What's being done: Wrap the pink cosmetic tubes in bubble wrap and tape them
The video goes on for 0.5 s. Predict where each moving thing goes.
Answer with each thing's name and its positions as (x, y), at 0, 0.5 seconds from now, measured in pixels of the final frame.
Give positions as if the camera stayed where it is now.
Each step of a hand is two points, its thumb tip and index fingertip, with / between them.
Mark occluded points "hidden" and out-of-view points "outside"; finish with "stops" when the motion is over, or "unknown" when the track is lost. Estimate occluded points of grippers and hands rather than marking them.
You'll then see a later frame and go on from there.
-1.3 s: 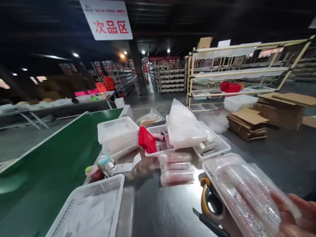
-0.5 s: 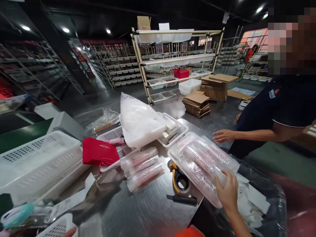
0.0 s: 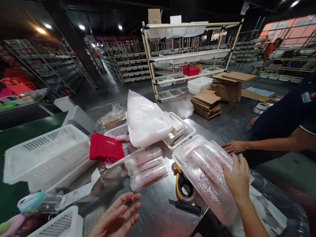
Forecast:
left hand: (125, 204)/(131, 194) (143, 179)/(143, 181)
right hand: (224, 162)/(232, 155) (210, 161)/(214, 158)

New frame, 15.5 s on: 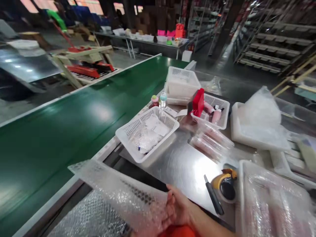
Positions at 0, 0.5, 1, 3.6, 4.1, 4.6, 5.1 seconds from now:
clear bubble wrap sheet: (126, 196) (177, 164) (174, 163) hidden hidden (177, 160) (172, 165)
bunch of small black cosmetic tubes: hidden hidden hidden (215, 109) (232, 112) (206, 168) (203, 167)
left hand: (154, 203)/(164, 202) (163, 204)/(166, 208) (169, 186)/(168, 174) unknown
right hand: (165, 181)/(160, 199) (212, 160)/(213, 159) (192, 167)/(193, 166) (214, 110)/(215, 107) (237, 110)/(232, 110) (197, 174)/(197, 162) (200, 174)/(197, 163)

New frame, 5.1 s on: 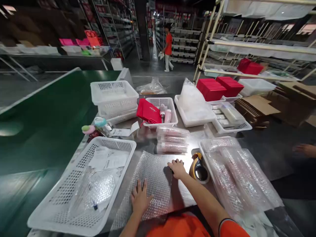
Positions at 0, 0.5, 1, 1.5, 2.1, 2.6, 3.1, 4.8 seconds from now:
bunch of small black cosmetic tubes: (175, 165) (179, 160) (178, 160) (178, 161) (179, 162) (177, 161) (178, 161) (181, 158)
right hand: (175, 174)/(169, 165) (179, 168)/(172, 160) (179, 168)/(172, 160) (178, 167)/(175, 156) (185, 162)/(183, 156) (183, 159)/(180, 154) (185, 155)/(181, 151) (163, 118)/(171, 113)

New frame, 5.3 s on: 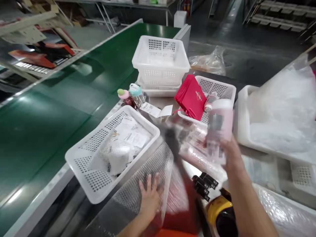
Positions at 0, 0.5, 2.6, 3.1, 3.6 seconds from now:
clear bubble wrap sheet: (141, 191) (145, 185) (138, 186) (139, 192) (145, 185)
pink cosmetic bottle: (220, 130) (173, 187) (155, 171) (156, 177) (164, 171)
left hand: (162, 200)/(166, 183) (150, 204)/(150, 186) (156, 177)/(153, 177) (152, 179)/(151, 182) (160, 174)/(158, 181)
right hand: (216, 137)/(213, 128) (168, 194)/(176, 174) (155, 191)/(150, 184) (155, 199)/(149, 185) (161, 180)/(166, 166)

